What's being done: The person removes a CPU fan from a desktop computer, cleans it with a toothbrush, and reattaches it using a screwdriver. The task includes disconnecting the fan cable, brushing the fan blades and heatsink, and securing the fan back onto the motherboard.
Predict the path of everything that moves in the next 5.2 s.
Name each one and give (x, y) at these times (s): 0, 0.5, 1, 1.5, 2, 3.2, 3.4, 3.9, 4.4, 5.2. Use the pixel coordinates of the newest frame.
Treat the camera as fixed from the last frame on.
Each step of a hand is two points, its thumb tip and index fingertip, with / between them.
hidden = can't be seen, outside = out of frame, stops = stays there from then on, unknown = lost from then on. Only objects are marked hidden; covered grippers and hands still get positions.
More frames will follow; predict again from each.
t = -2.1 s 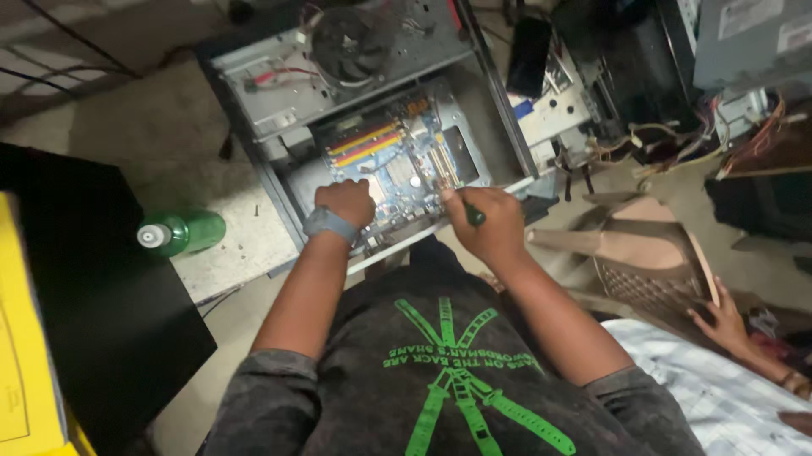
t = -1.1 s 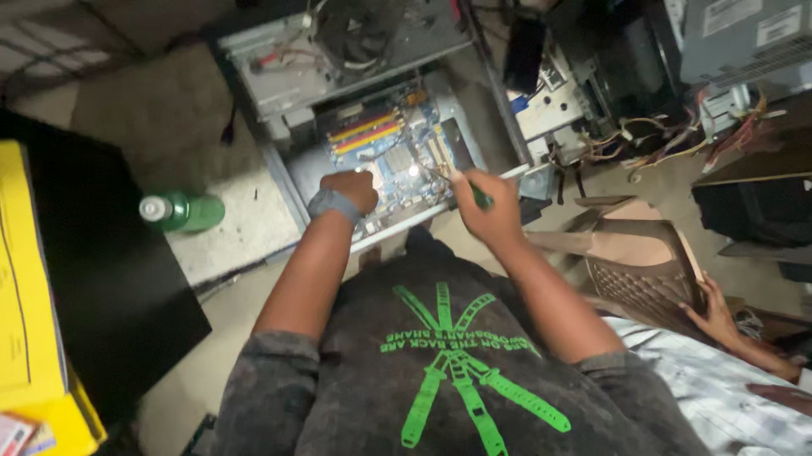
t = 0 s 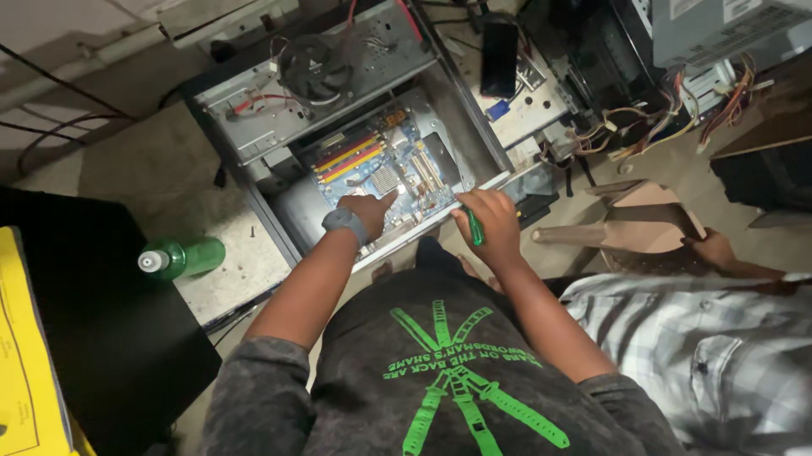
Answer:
green-handled screwdriver: (473, 225) (477, 224) (479, 221) (515, 209) (545, 131) hidden hidden hidden hidden hidden
thin orange cable: hidden hidden hidden hidden hidden hidden hidden hidden (438, 205) (420, 220)
left hand: (373, 219)/(394, 193) (372, 215)/(394, 194) (356, 224)/(351, 209) (361, 226)/(349, 225) (355, 230)/(338, 210) (331, 255)/(322, 244) (329, 254)/(322, 244) (323, 254)/(318, 244) (323, 247)/(318, 238) (325, 221)/(320, 212)
right hand: (454, 213)/(461, 196) (459, 209)/(461, 198) (461, 207)/(463, 194) (497, 193)/(499, 177) (529, 130)/(531, 113) (485, 138)/(487, 124) (487, 139)/(487, 125) (511, 128)/(513, 117) (482, 145)/(486, 138) (431, 213)/(416, 197)

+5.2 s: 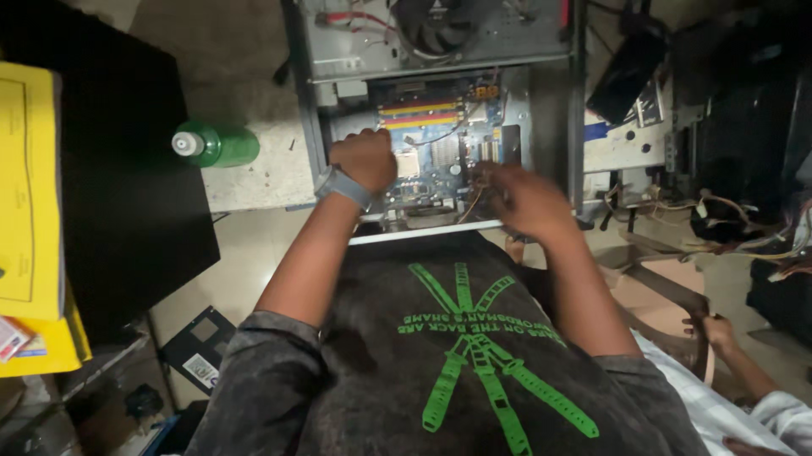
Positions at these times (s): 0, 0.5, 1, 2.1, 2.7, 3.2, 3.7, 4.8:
round CPU fan with heatsink: (439, 18) (439, 18) (439, 18) (439, 18) (439, 18) (425, 5) (384, 32) (384, 182)
thin orange cable: (478, 196) (484, 199) (502, 186) (494, 200) (482, 202) (478, 191) (483, 184) hidden
left hand: (382, 155)/(381, 144) (373, 147)/(370, 140) (392, 166)/(392, 159) (406, 161)/(406, 158) (432, 145)/(443, 130) (452, 53)/outside (420, 69)/outside (326, 164)/(401, 151)
right hand: (495, 195)/(487, 172) (492, 198)/(496, 186) (511, 179)/(512, 162) (498, 191)/(497, 177) (491, 205)/(485, 189) (494, 201)/(484, 176) (494, 199)/(483, 175) (443, 211)/(446, 187)

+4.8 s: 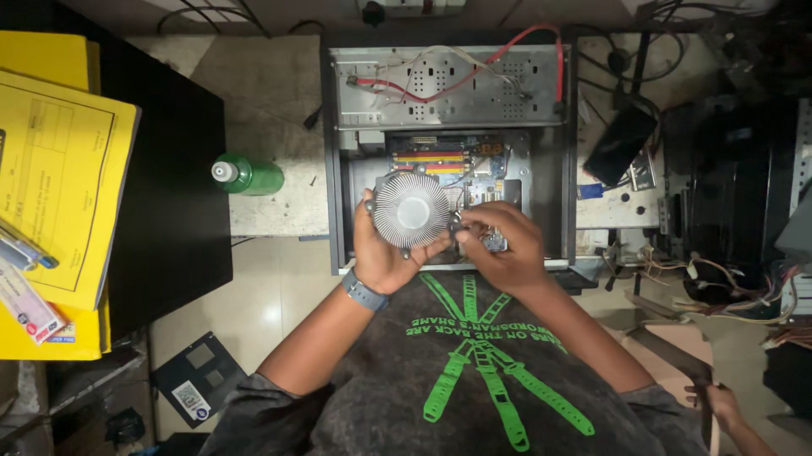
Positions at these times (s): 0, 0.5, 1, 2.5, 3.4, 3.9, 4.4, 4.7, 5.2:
round CPU fan with heatsink: (410, 210) (419, 212) (435, 218) (435, 226) (416, 194) (427, 200) (428, 200) (426, 202) (396, 196)
white and blue toothbrush: hidden hidden hidden hidden hidden hidden (598, 96) (615, 107) (710, 114)
left hand: (363, 191)/(426, 186) (373, 196)/(429, 191) (409, 240)/(416, 185) (465, 257)/(402, 192) (441, 212)/(388, 171) (452, 213)/(398, 178) (453, 217)/(401, 178) (452, 216)/(399, 179) (427, 210)/(367, 178)
right hand: (461, 237)/(465, 215) (467, 223)/(473, 219) (483, 232)/(490, 204) (449, 273)/(464, 219) (585, 169)/(585, 164) (574, 132)/(579, 122) (592, 108)/(596, 94) (624, 104)/(626, 102) (706, 141)/(701, 136)

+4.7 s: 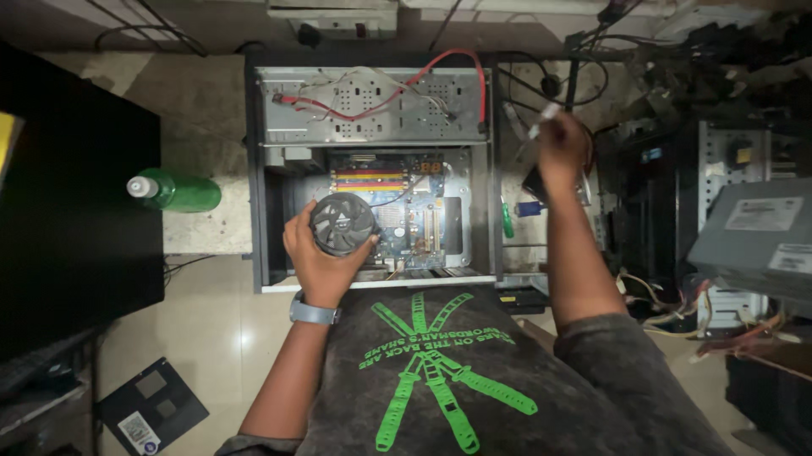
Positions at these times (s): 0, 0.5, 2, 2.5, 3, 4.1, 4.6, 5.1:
round CPU fan with heatsink: (343, 224) (311, 219) (349, 226) (342, 218) (345, 214) (326, 199) (331, 200) (340, 203)
white and blue toothbrush: (538, 127) (608, 135) (382, 238) (555, 161) (538, 150) (435, 223) (404, 224) (421, 227)
left hand: (372, 237)/(314, 202) (347, 232)/(282, 202) (362, 254)/(333, 190) (360, 245)/(327, 183) (365, 239)/(327, 177) (360, 222)/(297, 171) (362, 225)/(301, 173) (370, 226)/(313, 173)
right hand: (546, 124)/(547, 122) (606, 161)/(603, 155) (397, 264)/(402, 268) (555, 173)/(558, 166) (540, 169)/(545, 161) (441, 235)/(444, 223) (414, 234)/(415, 224) (428, 233)/(433, 221)

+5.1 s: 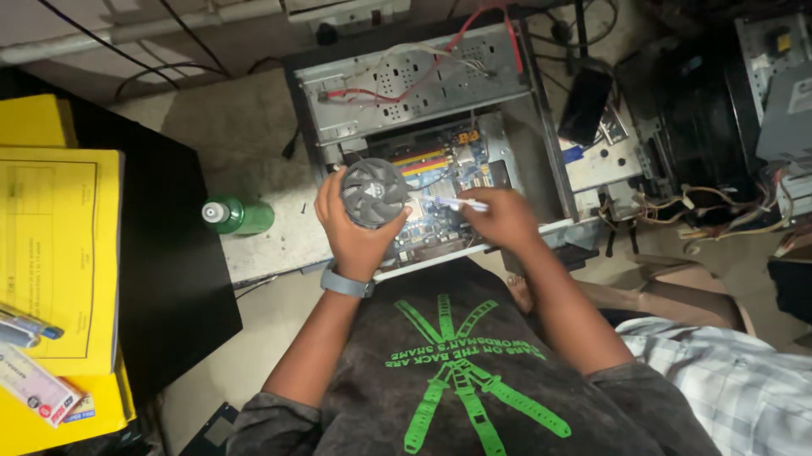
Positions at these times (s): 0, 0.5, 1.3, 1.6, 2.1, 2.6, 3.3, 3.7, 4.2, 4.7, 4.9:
round CPU fan with heatsink: (374, 193) (392, 202) (397, 206) (400, 211) (405, 210) (402, 211) stops
white and blue toothbrush: (454, 203) (453, 218) (446, 209) (447, 212) (438, 217) (478, 213) (450, 208) (469, 226) (464, 226) (463, 231) (465, 234)
left hand: (407, 210)/(343, 168) (414, 226)/(367, 172) (419, 230)/(391, 199) (420, 235)/(398, 211) (423, 238)/(406, 217) (422, 233)/(401, 215) stops
right hand: (463, 207)/(464, 195) (472, 228)/(475, 220) (458, 219)/(460, 212) (460, 225)/(460, 218) (460, 225)/(460, 219) (494, 221)/(496, 211) (464, 230)/(467, 217) (484, 236)/(488, 224) (485, 236)/(489, 221) (484, 244)/(488, 230) (484, 243)/(488, 228)

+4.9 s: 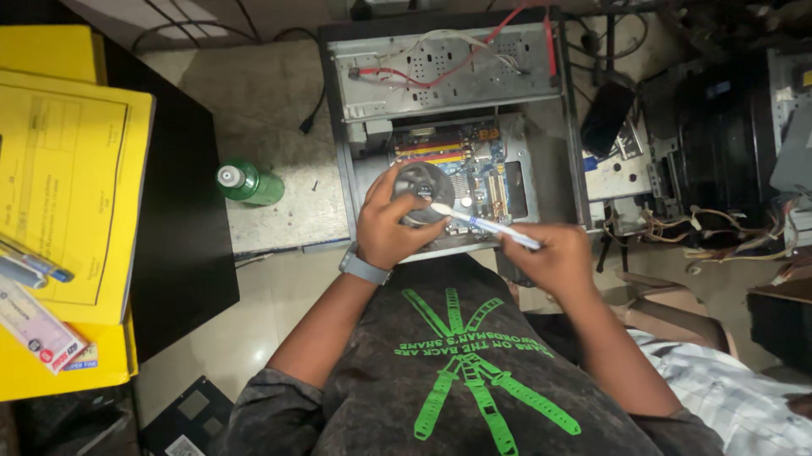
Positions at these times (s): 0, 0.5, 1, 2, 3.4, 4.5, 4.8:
round CPU fan with heatsink: (422, 193) (423, 190) (421, 192) (423, 179) (437, 210) (427, 211) (419, 209)
white and blue toothbrush: (486, 224) (492, 221) (486, 218) (517, 187) (505, 196) (476, 229) (497, 203)
left hand: (442, 220)/(424, 201) (443, 217)/(422, 185) (443, 217)/(425, 196) (389, 168)/(411, 152) (419, 211)/(416, 170) (406, 209)/(406, 170) (410, 214)/(394, 169)
right hand: (504, 235)/(509, 220) (507, 236)/(512, 222) (501, 233)/(505, 221) (517, 218)/(509, 216) (508, 221)/(519, 213) (483, 236)/(489, 229) (504, 219)/(511, 212)

